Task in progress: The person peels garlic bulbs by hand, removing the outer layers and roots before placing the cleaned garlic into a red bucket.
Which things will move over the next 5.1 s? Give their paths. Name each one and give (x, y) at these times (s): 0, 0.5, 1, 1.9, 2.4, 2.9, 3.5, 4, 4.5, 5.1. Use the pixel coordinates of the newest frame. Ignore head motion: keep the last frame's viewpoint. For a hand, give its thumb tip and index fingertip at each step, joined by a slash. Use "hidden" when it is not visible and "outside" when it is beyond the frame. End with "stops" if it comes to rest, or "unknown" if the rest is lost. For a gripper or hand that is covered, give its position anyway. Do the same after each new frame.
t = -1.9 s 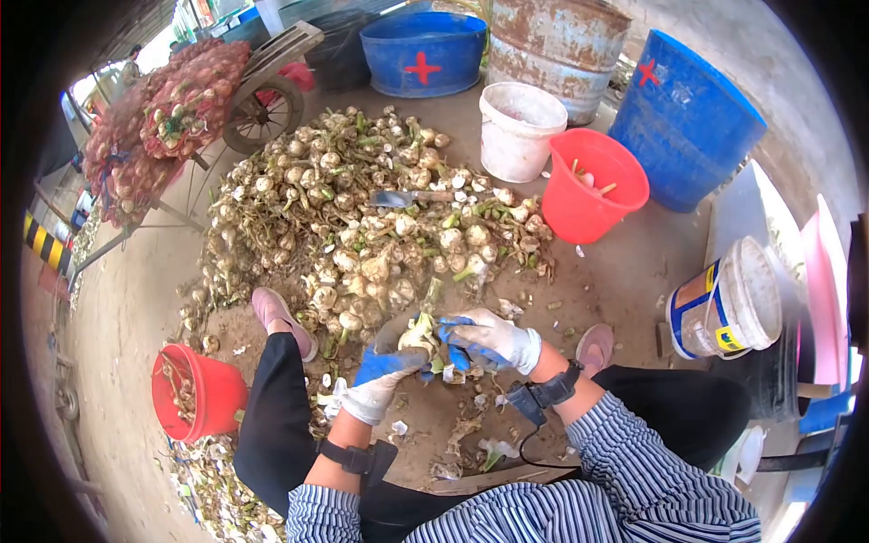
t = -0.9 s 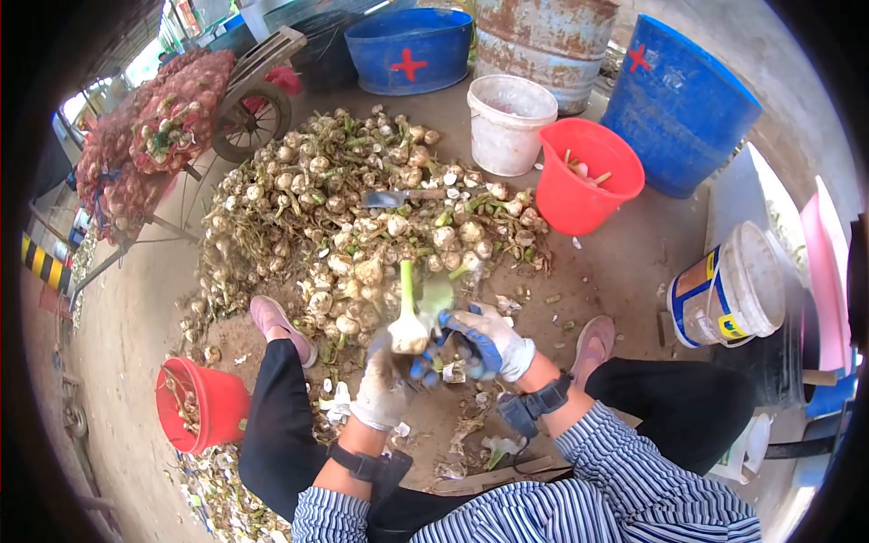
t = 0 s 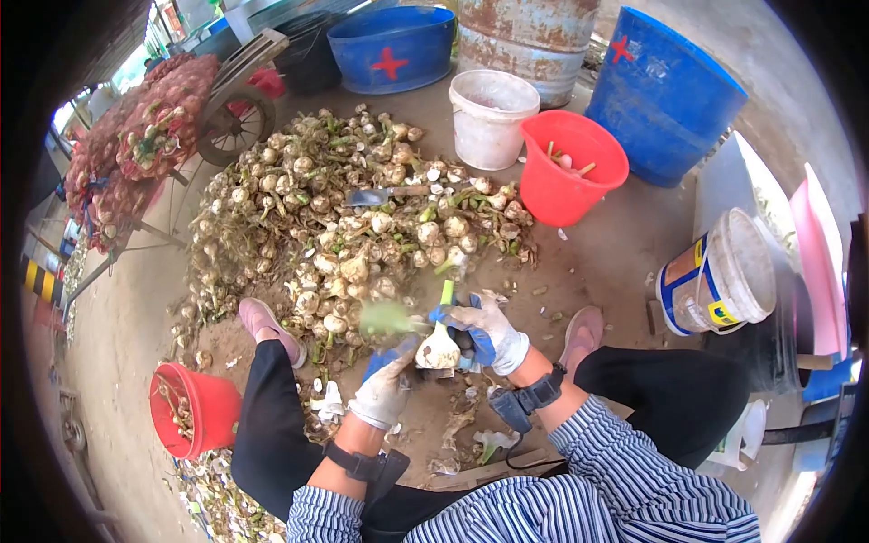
garlic bulb with green stalk: (439, 348) (466, 289) (432, 322) (444, 327) (425, 326) (426, 317) (472, 264) (575, 165) stops
garlic bulb with green stalk: hidden hidden hidden hidden hidden hidden hidden (372, 287) (376, 330) (391, 344)
left hand: (407, 337)/(424, 321) (439, 394)/(435, 382) (402, 331)/(435, 331) (438, 353)/(434, 326) (438, 346)/(417, 310) (430, 335)/(429, 327) (408, 350)/(415, 350) (386, 364)/(388, 354) (362, 343)/(373, 336) (406, 360)/(386, 319)
right hand: (450, 305)/(441, 313) (496, 266)/(489, 269) (448, 294)/(443, 302) (456, 291)/(452, 294) (473, 289)/(441, 296) (453, 300)/(455, 303) (516, 250)/(508, 253) (375, 298)/(385, 275) (389, 318)/(386, 315) (415, 333)/(415, 341)

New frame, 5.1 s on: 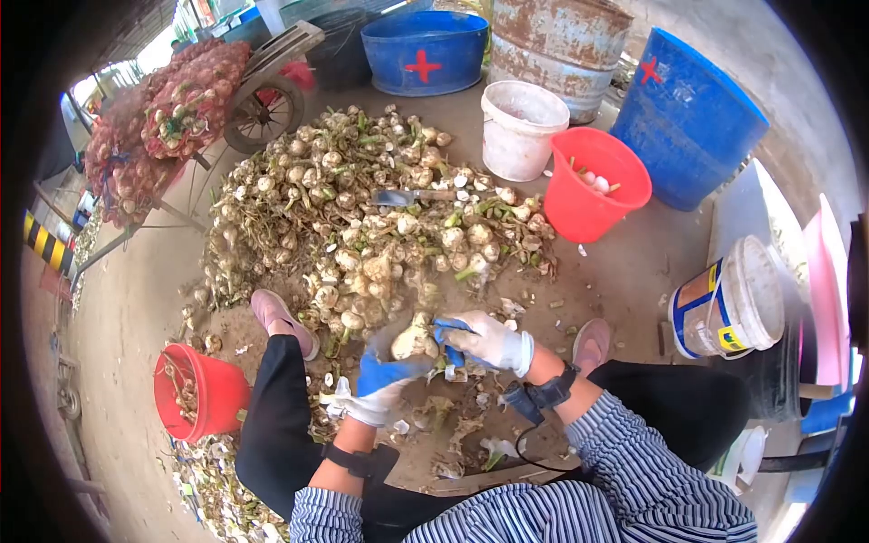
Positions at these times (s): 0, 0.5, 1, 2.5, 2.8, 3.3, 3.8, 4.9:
garlic bulb with green stalk: (415, 343) (429, 332) (404, 330) (507, 161) (513, 86) hidden hidden hidden
large garlic bulb with short stalk: hidden hidden hidden hidden hidden (365, 312) (392, 336) (398, 349)
left hand: (429, 361)/(412, 318) (425, 344)/(419, 312) (369, 320)/(427, 323) (428, 355)/(430, 350) (413, 362)/(418, 352) (374, 330)/(353, 307) (405, 350)/(389, 310) (353, 332)/(425, 334)
right hand: (442, 334)/(440, 343) (446, 318)/(446, 320) (452, 328)/(456, 329) (544, 190)/(526, 193) (402, 252)/(406, 238) (374, 323)/(366, 294) (420, 327)/(422, 339) (475, 324)/(440, 332)

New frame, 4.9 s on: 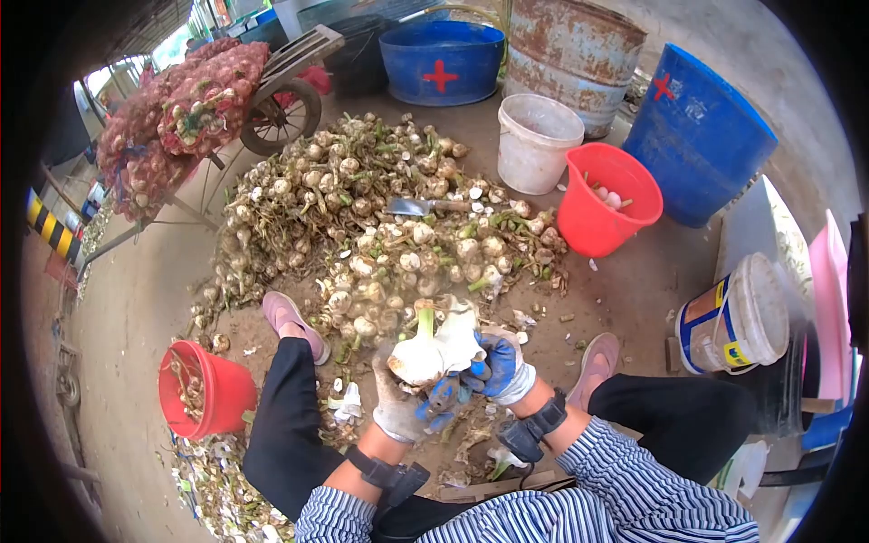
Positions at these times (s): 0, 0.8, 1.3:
large garlic bulb with short stalk: (417, 357) (475, 332) (455, 333)
left hand: (373, 339)/(444, 343) (454, 407)/(462, 394) (438, 355)/(441, 344)
right hand: (494, 335)/(458, 342) (496, 301)/(494, 302) (483, 314)/(481, 315)

